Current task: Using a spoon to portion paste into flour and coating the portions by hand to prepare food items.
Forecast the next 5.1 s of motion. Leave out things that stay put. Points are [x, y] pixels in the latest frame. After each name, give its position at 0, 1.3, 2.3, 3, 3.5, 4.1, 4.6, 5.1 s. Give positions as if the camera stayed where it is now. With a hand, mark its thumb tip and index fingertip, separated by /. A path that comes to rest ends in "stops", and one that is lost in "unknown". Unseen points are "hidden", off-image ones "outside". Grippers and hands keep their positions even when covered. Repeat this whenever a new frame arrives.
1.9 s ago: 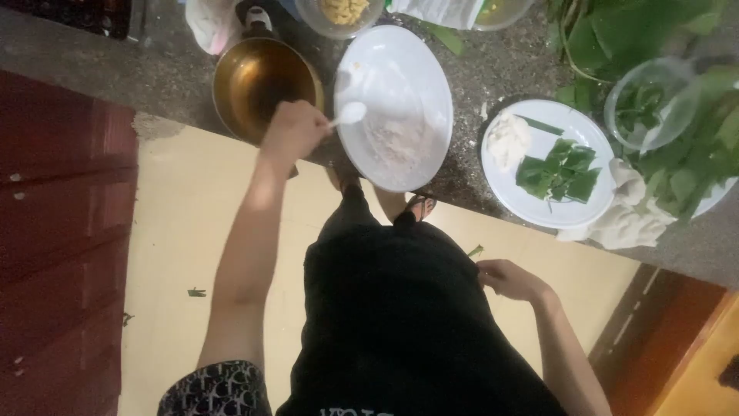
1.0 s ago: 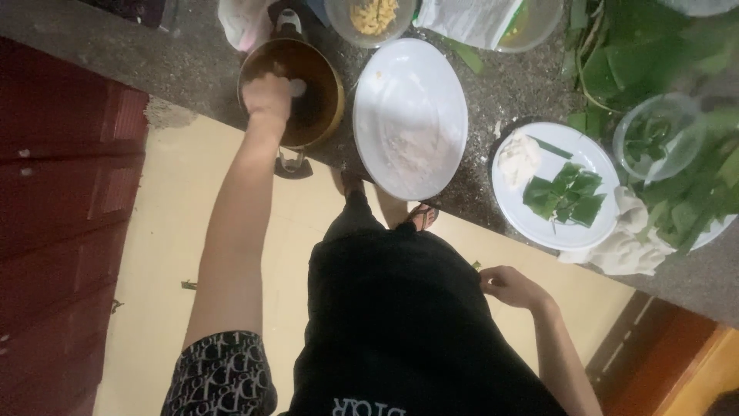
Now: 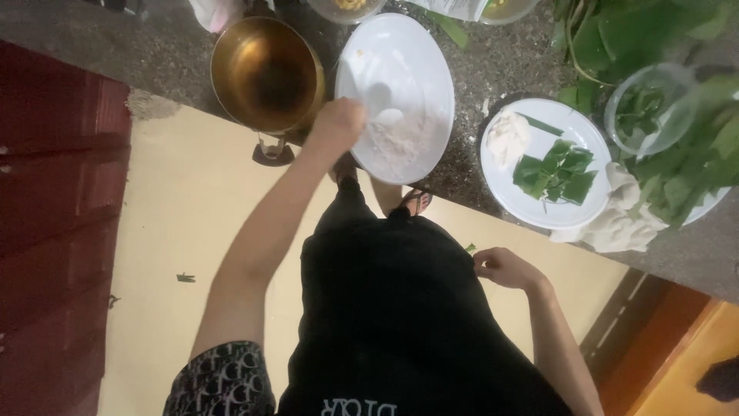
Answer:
small white plastic spoon: [383, 118] hidden [422, 94] hidden hidden [402, 125] [339, 97] [267, 66]
left hand: [356, 124]/[353, 131] [386, 105]/[384, 103] [408, 85]/[406, 89] [397, 121]/[387, 125] [403, 118]/[393, 123] [389, 137]/[382, 148] [376, 160]/[372, 165] [240, 78]/[246, 83]
right hand: [471, 269]/[465, 264] [438, 159]/[440, 155] [444, 162]/[441, 156] [447, 160]/[449, 150] [447, 161]/[448, 152] [448, 162]/[450, 156] [447, 163]/[445, 159] [441, 168]/[442, 162]

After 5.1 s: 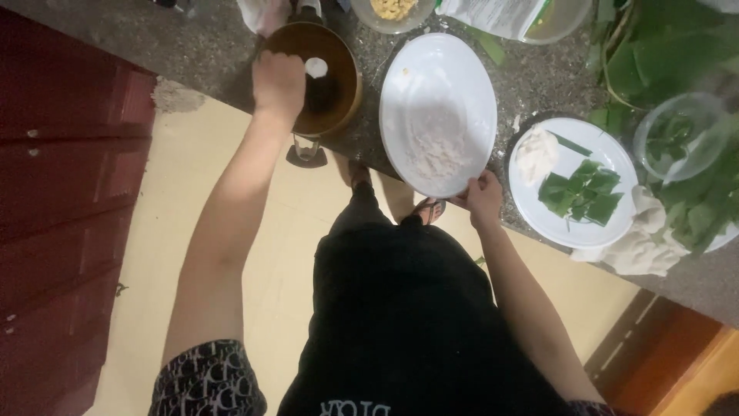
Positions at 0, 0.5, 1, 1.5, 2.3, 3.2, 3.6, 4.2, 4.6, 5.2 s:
small white plastic spoon: [313, 68] [335, 86] [370, 106] [367, 81] [334, 95] [313, 74] [340, 101] [399, 121] hidden hidden
large white oval plate: [438, 114] [439, 116] [435, 102] [433, 100] [441, 109] [450, 112] [450, 113] [451, 113] [460, 119] [458, 120]
left hand: [286, 78]/[291, 83] [307, 90]/[310, 99] [341, 110]/[338, 121] [325, 88]/[334, 100] [316, 106]/[317, 106] [291, 82]/[285, 88] [314, 109]/[317, 105] [385, 123]/[376, 138] [389, 132]/[386, 148] [407, 156]/[406, 158]
right hand: [474, 179]/[474, 173] [473, 182]/[474, 177] [456, 174]/[457, 170] [484, 156]/[482, 150] [475, 146]/[479, 148] [473, 162]/[474, 163] [471, 162]/[474, 163] [467, 164]/[469, 166] [476, 171]/[478, 172] [476, 172]/[478, 173]

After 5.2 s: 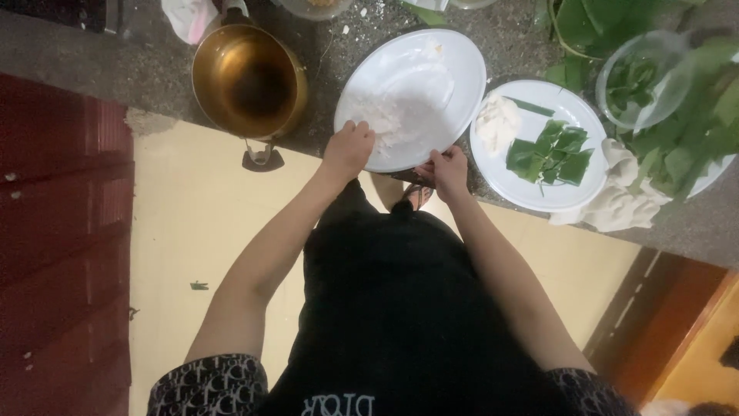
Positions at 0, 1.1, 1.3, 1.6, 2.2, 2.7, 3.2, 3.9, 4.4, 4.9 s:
small white plastic spoon: hidden hidden [378, 92] [387, 77] hidden hidden [322, 92] [280, 83] [319, 107] [356, 119]
large white oval plate: [410, 99] [410, 101] [415, 104] [414, 108] [414, 106] [412, 107] [413, 108] [416, 108] [399, 114] [404, 119]
left hand: [363, 144]/[362, 146] [363, 137]/[358, 141] [376, 98]/[362, 104] [365, 91]/[376, 81] [361, 120]/[348, 127] [369, 157]/[374, 144] [299, 109]/[304, 112] [256, 91]/[256, 106] [288, 117]/[287, 137] [337, 126]/[337, 136]
right hand: [435, 150]/[440, 150] [433, 151]/[439, 150] [437, 154]/[443, 153] [439, 159]/[444, 155] [440, 159]/[445, 158] [436, 160]/[441, 160] [428, 160]/[433, 160] [453, 149]/[459, 147] [438, 157]/[445, 159] [457, 161]/[465, 159]

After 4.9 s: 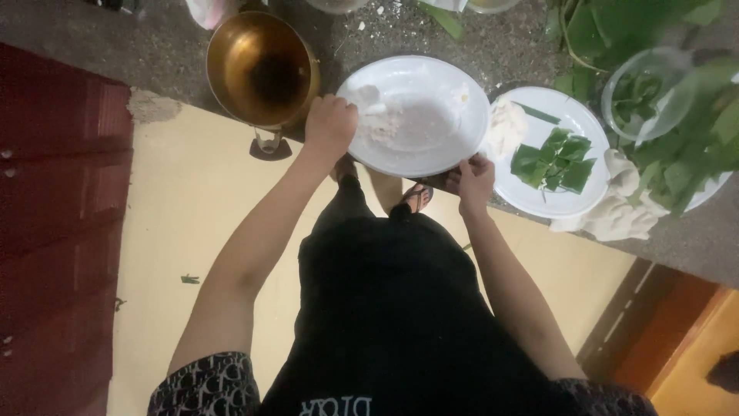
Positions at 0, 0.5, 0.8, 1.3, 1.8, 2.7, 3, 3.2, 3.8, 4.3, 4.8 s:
small white plastic spoon: [366, 111] [363, 111] [353, 113] [357, 111] [349, 96] [268, 77] [293, 88] [285, 81] [345, 90] [276, 97] [290, 89]
left hand: [347, 116]/[346, 126] [346, 111]/[342, 121] [342, 112]/[342, 120] [340, 99]/[334, 110] [321, 94]/[318, 109] [253, 67]/[246, 96] [258, 93]/[260, 97] [255, 79]/[259, 93] [306, 93]/[312, 99] [255, 92]/[253, 99] [260, 89]/[261, 107]
right hand: [463, 159]/[471, 158] [374, 125]/[374, 115] [365, 119]/[363, 114] [375, 126]/[378, 124] [373, 143]/[368, 131] [411, 123]/[422, 101] [451, 151]/[449, 140] [449, 186]/[454, 173] [462, 161]/[464, 175] [455, 158]/[469, 149] [463, 156]/[463, 165]

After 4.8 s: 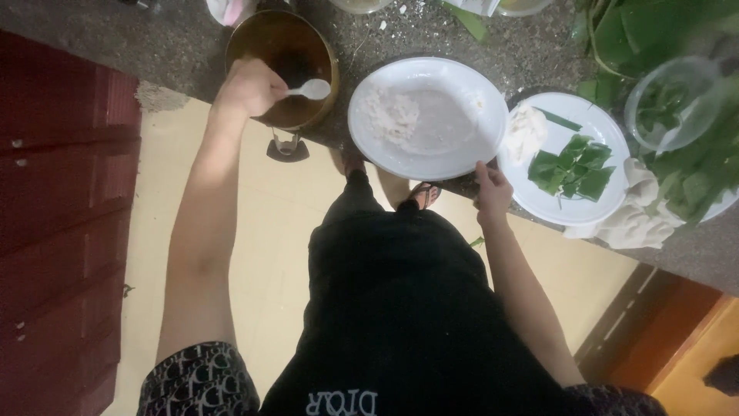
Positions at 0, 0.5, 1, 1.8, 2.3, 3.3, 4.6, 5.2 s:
small white plastic spoon: [309, 90] [375, 123] [392, 129] [397, 119] [399, 128] [388, 117] [397, 132] [397, 120]
left hand: [278, 89]/[279, 109] [353, 132]/[351, 139] [385, 135]/[373, 134] [388, 119]/[379, 126] [391, 129]/[378, 134] [368, 127]/[372, 101] [374, 157]/[386, 138] [379, 141]/[385, 124]
right hand: [480, 161]/[479, 170] [475, 171]/[475, 176] [474, 172]/[475, 177] [473, 169]/[472, 173] [474, 170]/[473, 172] [473, 177]/[471, 178] stops

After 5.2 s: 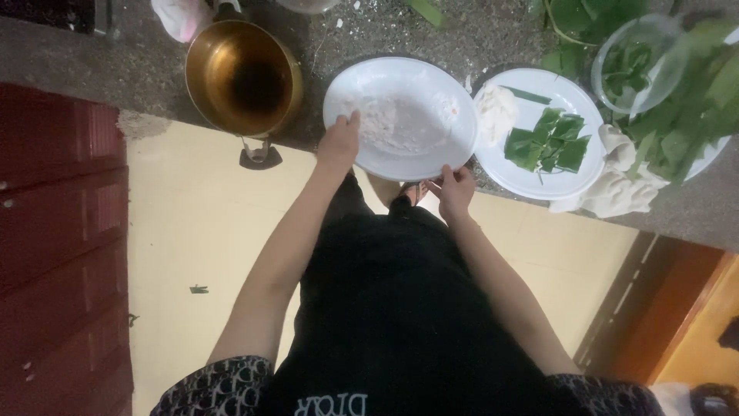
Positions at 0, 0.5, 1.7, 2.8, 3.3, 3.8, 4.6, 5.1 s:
small white plastic spoon: [365, 116] [356, 124] [376, 127] [361, 122] [376, 128] [372, 135] [374, 130] [402, 137]
left hand: [349, 139]/[354, 121] [342, 146]/[348, 130] [359, 135]/[360, 135] [342, 139]/[351, 122] [363, 135]/[361, 135] [356, 138]/[352, 150] [358, 122]/[354, 131] [387, 144]/[386, 146]

